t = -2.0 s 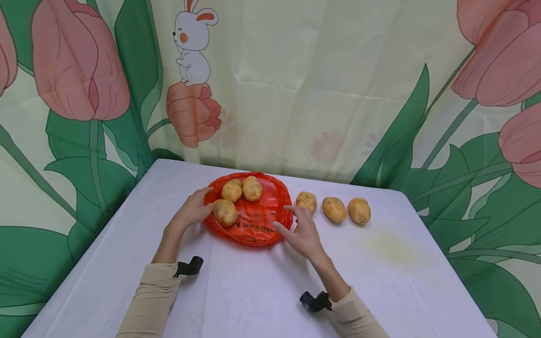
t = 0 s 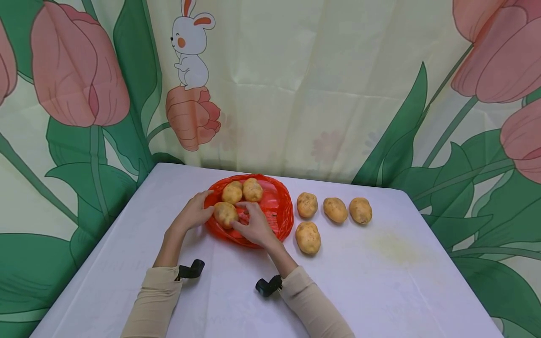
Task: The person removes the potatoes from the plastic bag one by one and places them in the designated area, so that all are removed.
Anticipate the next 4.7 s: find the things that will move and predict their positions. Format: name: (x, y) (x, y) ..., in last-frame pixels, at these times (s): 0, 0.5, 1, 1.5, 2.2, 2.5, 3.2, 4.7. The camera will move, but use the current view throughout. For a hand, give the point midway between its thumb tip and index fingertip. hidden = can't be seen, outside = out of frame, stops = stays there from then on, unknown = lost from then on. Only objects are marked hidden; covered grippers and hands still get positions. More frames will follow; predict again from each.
yellow potato: (226, 215) (224, 215) (224, 216) (226, 217) (237, 218) (245, 217) (253, 222) (291, 222)
right hand: (235, 214) (229, 213) (227, 216) (228, 218) (238, 219) (245, 219) (254, 224) (294, 225)

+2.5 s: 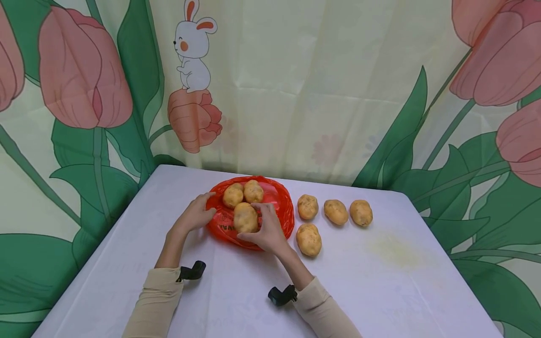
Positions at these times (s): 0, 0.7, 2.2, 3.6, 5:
yellow potato: (246, 219) (254, 223) (292, 224) (328, 224) (340, 242)
right hand: (247, 220) (256, 225) (295, 226) (332, 226) (344, 242)

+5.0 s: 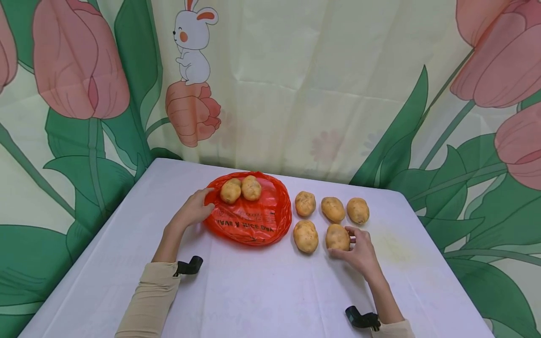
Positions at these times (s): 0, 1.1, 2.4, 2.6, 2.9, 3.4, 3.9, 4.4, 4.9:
right hand: (341, 240) (323, 225) (273, 218) (269, 216) (266, 213) (264, 208) (261, 202) (258, 196) (254, 189)

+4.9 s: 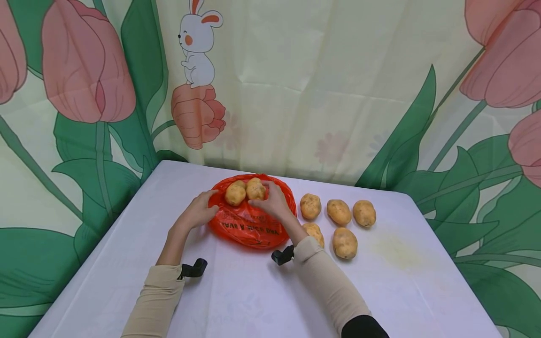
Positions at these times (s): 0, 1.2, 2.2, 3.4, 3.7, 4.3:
yellow potato: (256, 190) (255, 189) (257, 192) (260, 209) (262, 214) (272, 218)
right hand: (258, 192) (258, 188) (261, 192) (264, 209) (266, 213) (276, 219)

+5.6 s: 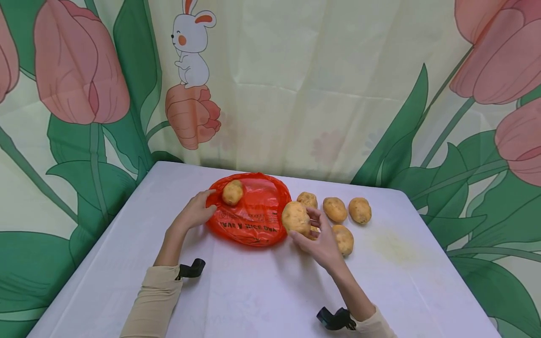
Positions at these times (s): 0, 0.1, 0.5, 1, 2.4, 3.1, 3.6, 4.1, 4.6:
yellow potato: (296, 219) (299, 219) (309, 218) (326, 212) (351, 213) (368, 220) (374, 229) (371, 238) (368, 242)
right hand: (302, 220) (304, 221) (316, 220) (332, 214) (359, 213) (377, 221) (383, 229) (381, 237) (378, 240)

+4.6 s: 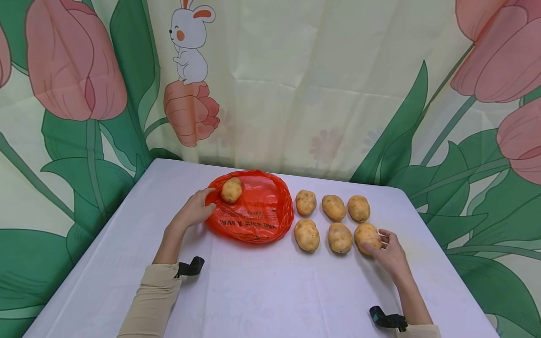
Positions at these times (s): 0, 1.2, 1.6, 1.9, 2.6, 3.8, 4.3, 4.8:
right hand: (377, 237) (362, 220) (345, 215) (329, 213) (296, 211) (270, 209) (261, 207) (251, 203)

